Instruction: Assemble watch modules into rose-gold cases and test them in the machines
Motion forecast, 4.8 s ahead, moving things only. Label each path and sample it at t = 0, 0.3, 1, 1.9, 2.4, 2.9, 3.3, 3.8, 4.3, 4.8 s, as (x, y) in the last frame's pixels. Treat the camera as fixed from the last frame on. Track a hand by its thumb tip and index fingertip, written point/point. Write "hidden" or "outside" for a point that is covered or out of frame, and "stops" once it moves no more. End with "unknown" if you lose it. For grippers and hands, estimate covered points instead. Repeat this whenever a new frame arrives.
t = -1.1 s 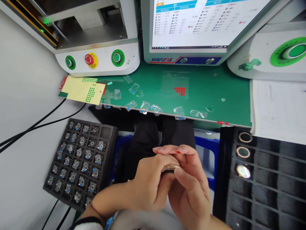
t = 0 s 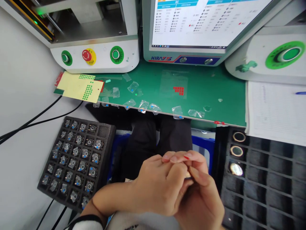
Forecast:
rose-gold smartwatch: (188, 174) (174, 170) (172, 173) (154, 93) stops
rose-gold smartwatch: (92, 128) (92, 128) (92, 128) (92, 128) (89, 133) (87, 131) (134, 153) (146, 183) (152, 160) (157, 159)
left hand: (192, 179)/(191, 178) (175, 158)/(178, 170) (171, 157)/(174, 164) (145, 95)/(144, 88) (94, 133)/(92, 131) (96, 133)/(90, 130) (142, 155)/(133, 159) (139, 184)/(149, 165) (163, 181)/(155, 145) (169, 173)/(164, 149)
right hand: (192, 165)/(185, 160) (220, 170)/(203, 149) (198, 178)/(205, 159) (203, 139)/(203, 143) unknown

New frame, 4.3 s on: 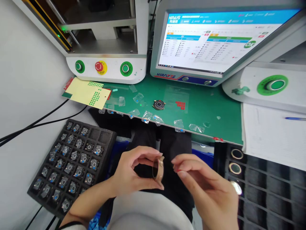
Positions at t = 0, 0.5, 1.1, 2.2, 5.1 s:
rose-gold smartwatch: (159, 170) (163, 170) (166, 173) (169, 167) (187, 194)
left hand: (168, 192)/(161, 156) (174, 184)/(170, 160) (172, 189)/(173, 164) (172, 162)/(174, 173) (187, 169)/(192, 201)
right hand: (178, 167)/(179, 173) (173, 176)/(173, 182) (170, 180)/(175, 175) (185, 171)/(180, 161) (187, 212)/(197, 211)

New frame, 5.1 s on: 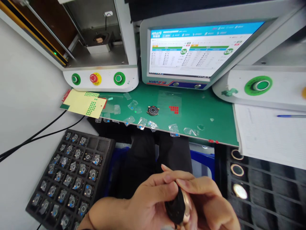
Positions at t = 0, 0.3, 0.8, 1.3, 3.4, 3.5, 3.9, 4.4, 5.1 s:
rose-gold smartwatch: (153, 110) (153, 110) (152, 108) (154, 96) (160, 95) (160, 95) (160, 95) (161, 96) (86, 33)
rose-gold smartwatch: (178, 204) (185, 178) (215, 155) (221, 134) (181, 98) (181, 98) (181, 98) (182, 97) (179, 98)
rose-gold smartwatch: (99, 40) (99, 40) (99, 40) (99, 40) (115, 90) (131, 101) hidden hidden (134, 98)
rose-gold smartwatch: hidden hidden outside outside hidden (233, 111) (220, 111) (218, 112) (218, 112)
left hand: (174, 179)/(182, 211) (182, 152)/(192, 170) (151, 113)/(154, 106) (157, 93)/(156, 98) (118, 80)/(120, 78) (131, 97)/(133, 97) (146, 97)/(152, 93) (158, 99)/(163, 95) (91, 41)/(89, 34)
right hand: (180, 224)/(192, 222) (183, 186)/(212, 199) (218, 157)/(242, 168) (216, 135)/(237, 140) unknown

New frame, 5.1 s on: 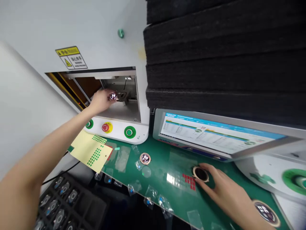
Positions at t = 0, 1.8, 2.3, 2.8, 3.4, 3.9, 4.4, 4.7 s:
rose-gold smartwatch: (201, 174) hidden hidden hidden hidden outside outside hidden
rose-gold smartwatch: (145, 158) (145, 158) (145, 158) (145, 158) (145, 157) (151, 165) outside hidden

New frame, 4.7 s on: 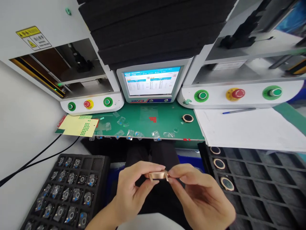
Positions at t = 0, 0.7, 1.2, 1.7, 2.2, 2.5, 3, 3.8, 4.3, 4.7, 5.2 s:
rose-gold smartwatch: (157, 175) (156, 179) (156, 179) (153, 171) (127, 145) (133, 151) (141, 156) (156, 156) (242, 199) (233, 193) (231, 199)
clear protective film with blue tab: (156, 135) (156, 135) (156, 135) (156, 135) (156, 135) (157, 136) (145, 160) (155, 158) hidden hidden hidden
left hand: (157, 179)/(164, 170) (156, 181)/(164, 174) (154, 183)/(164, 171) (150, 174)/(158, 163) (128, 143)/(128, 142) (137, 148)/(134, 152) (136, 147)/(148, 150) (152, 152)/(155, 147) (168, 157)/(169, 155) (163, 159)/(165, 157) (159, 160)/(161, 159)
right hand: (172, 177)/(181, 184) (171, 185)/(175, 197) (174, 181)/(176, 197) (170, 176)/(173, 184) (154, 145)/(155, 149) (156, 135)/(155, 143) (146, 159)/(152, 175) (157, 156)/(157, 162) (233, 196)/(240, 200) (228, 194)/(236, 196) (230, 160)/(235, 162)

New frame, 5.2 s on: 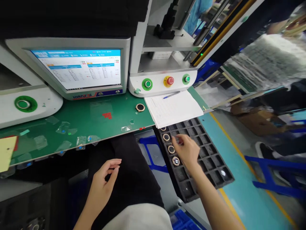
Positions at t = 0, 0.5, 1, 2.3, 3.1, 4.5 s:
rose-gold smartwatch: (140, 107) (139, 110) (119, 181) (114, 212) (112, 208) (45, 177)
left hand: (118, 166)/(121, 162) (112, 175)/(118, 172) (107, 180)/(122, 176) (105, 229)/(109, 210) (109, 218)/(110, 204) (42, 175)/(40, 174)
right hand: (170, 137)/(173, 137) (133, 109)/(137, 107) (113, 203)/(108, 173) (121, 205)/(118, 211) (122, 197)/(119, 208) (102, 166)/(104, 167)

